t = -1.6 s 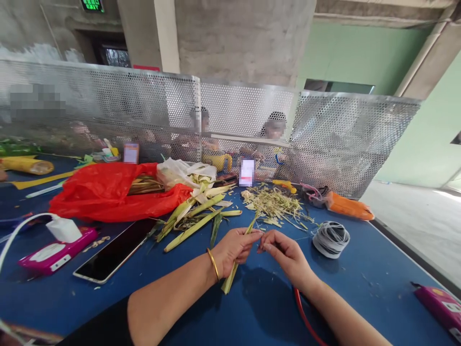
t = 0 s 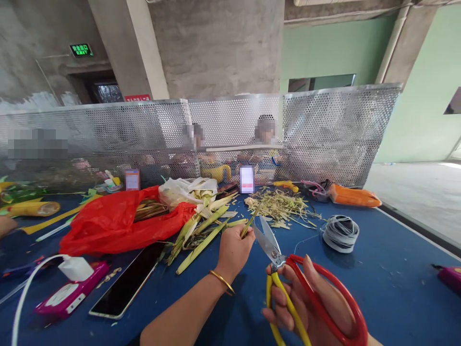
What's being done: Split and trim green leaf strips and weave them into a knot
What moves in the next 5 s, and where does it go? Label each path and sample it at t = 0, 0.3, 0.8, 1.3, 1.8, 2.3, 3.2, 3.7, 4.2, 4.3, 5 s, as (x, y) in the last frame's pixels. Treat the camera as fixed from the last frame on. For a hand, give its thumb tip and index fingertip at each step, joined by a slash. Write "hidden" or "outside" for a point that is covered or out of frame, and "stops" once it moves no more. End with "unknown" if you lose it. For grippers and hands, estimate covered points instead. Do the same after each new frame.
bundle of green leaf strips: (245, 231) (247, 233) (240, 245) (239, 242) (258, 249) (265, 211) (263, 212) (253, 241) (259, 240) (260, 240) (254, 248)
left hand: (252, 232)/(249, 243) (256, 234)/(257, 243) (264, 227)/(261, 232) (251, 216)/(255, 225) (258, 225)/(266, 250) (268, 242)/(274, 243) (261, 227)/(267, 238) (255, 229)/(259, 233) (269, 237)/(271, 240) (270, 237)/(270, 242) (259, 230)/(265, 238)
right hand: (304, 256)/(272, 272) (292, 245)/(270, 265) (304, 283)/(296, 276) (270, 213)/(269, 220) (265, 227)/(260, 231) (258, 232)/(269, 236) (263, 223)/(267, 229) (257, 256)/(251, 258) (263, 221)/(268, 232) (264, 223)/(270, 233) (263, 226)/(272, 239)

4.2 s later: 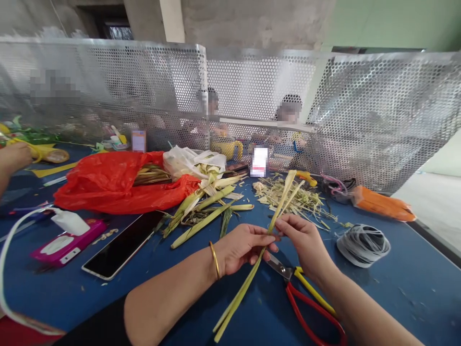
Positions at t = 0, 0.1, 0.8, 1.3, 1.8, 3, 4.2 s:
bundle of green leaf strips: (267, 238) (268, 238) (259, 243) (256, 237) (254, 230) (254, 216) (261, 239)
left hand: (280, 238)/(280, 240) (281, 238)/(278, 242) (267, 225)/(272, 236) (257, 212)/(261, 219) (258, 209)/(261, 217) (254, 210)/(260, 215) (270, 224)/(275, 239)
right hand: (276, 218)/(279, 230) (276, 220)/(281, 233) (274, 222)/(281, 238) (251, 251)/(260, 263) (253, 245)/(256, 259) (285, 253)/(288, 265) (286, 227)/(279, 229)

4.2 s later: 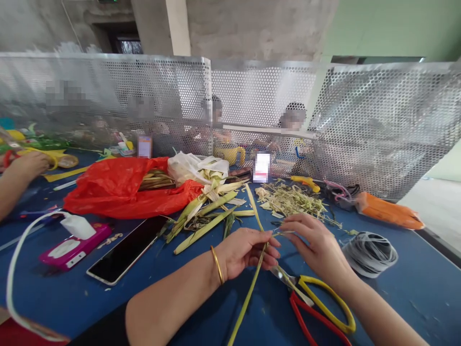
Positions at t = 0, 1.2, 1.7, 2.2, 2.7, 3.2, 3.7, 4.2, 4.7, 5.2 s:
bundle of green leaf strips: (264, 245) (255, 237) (261, 240) (272, 247) (262, 242) (273, 245) (274, 250) (281, 238) (285, 242) (267, 233)
left hand: (273, 231)/(278, 246) (261, 220)/(270, 233) (262, 221)/(272, 233) (273, 224)/(284, 244) (266, 218)/(273, 235) (286, 237)/(274, 250) (286, 242)/(278, 253) (290, 250)/(279, 241) (287, 254)/(286, 250) (274, 230)/(270, 231)
right hand: (289, 234)/(282, 235) (273, 268)/(266, 271) (260, 276)/(250, 271) (277, 238)/(280, 251) (282, 253)/(272, 251) (281, 237)/(276, 239) (283, 239)/(278, 240) (285, 237)/(283, 241) (286, 236)/(287, 246) (287, 253)/(271, 249)

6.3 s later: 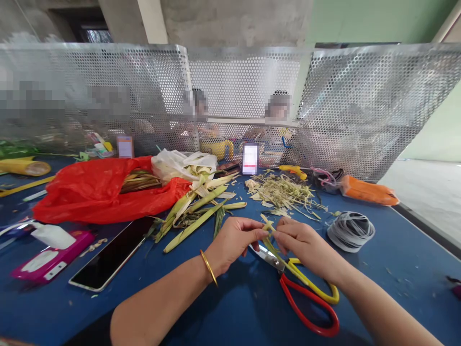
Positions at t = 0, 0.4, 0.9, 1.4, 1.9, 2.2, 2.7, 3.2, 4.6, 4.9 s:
bundle of green leaf strips: (268, 233) (273, 251) (278, 259) (263, 237) (256, 228) (259, 230) (258, 233) (255, 224) (264, 247) (270, 252)
left hand: (272, 231)/(271, 232) (277, 249)/(276, 253) (286, 263)/(281, 268) (273, 234)/(266, 241) (269, 225)/(262, 232) (269, 229)/(265, 228) (267, 228)/(263, 224) (258, 215)/(261, 218) (274, 235)/(271, 248) (280, 245)/(274, 262)
right hand: (273, 231)/(286, 252) (266, 232)/(275, 240) (285, 207)/(285, 216) (274, 232)/(273, 238) (262, 251)/(251, 247) (258, 254)/(254, 256) (252, 275)/(254, 289) (264, 237)/(268, 232) (274, 228)/(271, 240) (264, 231)/(264, 237)

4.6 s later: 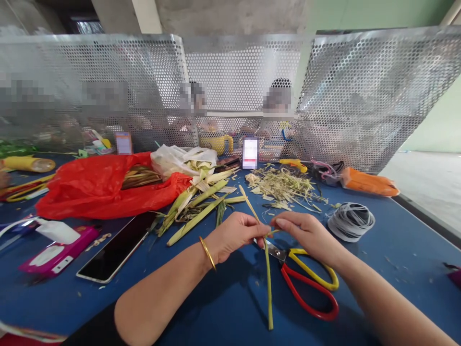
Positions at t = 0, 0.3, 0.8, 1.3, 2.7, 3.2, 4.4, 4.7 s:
bundle of green leaf strips: (265, 238) (271, 243) (267, 232) (262, 219) (253, 221) (267, 236) (268, 231) (264, 228)
left hand: (275, 227)/(272, 239) (281, 236)/(275, 252) (276, 225)/(275, 234) (272, 223)/(271, 217) (263, 217)/(261, 217) (276, 235)/(275, 239) (273, 226)/(275, 227) (269, 221)/(272, 222)
right hand: (275, 219)/(272, 231) (265, 223)/(265, 229) (283, 211)/(278, 208) (260, 247)/(255, 246) (266, 234)/(272, 248) (272, 218)/(279, 230) (273, 226)/(272, 226) (279, 222)/(277, 228)

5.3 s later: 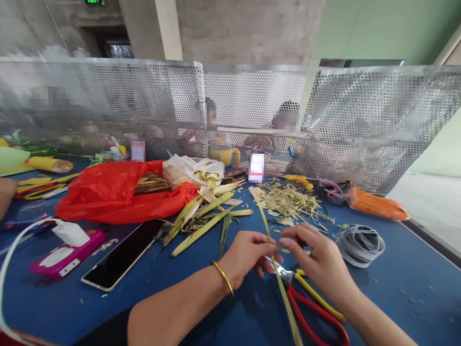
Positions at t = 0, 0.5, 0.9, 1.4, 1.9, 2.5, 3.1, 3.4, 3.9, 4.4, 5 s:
bundle of green leaf strips: (272, 252) (267, 249) (264, 239) (265, 239) (271, 245) (263, 239) (278, 244) (272, 237) (273, 239) (274, 244) (270, 241)
left hand: (282, 248)/(281, 252) (272, 237)/(278, 250) (266, 232)/(275, 232) (273, 242)/(277, 236) (277, 241)/(278, 235) (267, 234)/(262, 228) (290, 253)/(290, 250) (277, 239)/(275, 237) (276, 240)/(265, 234) (278, 245)/(266, 236) (272, 242)/(263, 236)
right hand: (279, 242)/(279, 245) (283, 253)/(280, 258) (278, 256)/(272, 261) (257, 272)/(252, 268) (279, 238)/(282, 244) (272, 260)/(257, 254) (280, 235)/(283, 247) (289, 245)/(281, 243) (298, 258)/(285, 265) (289, 232)/(286, 242) (282, 242)/(287, 264)

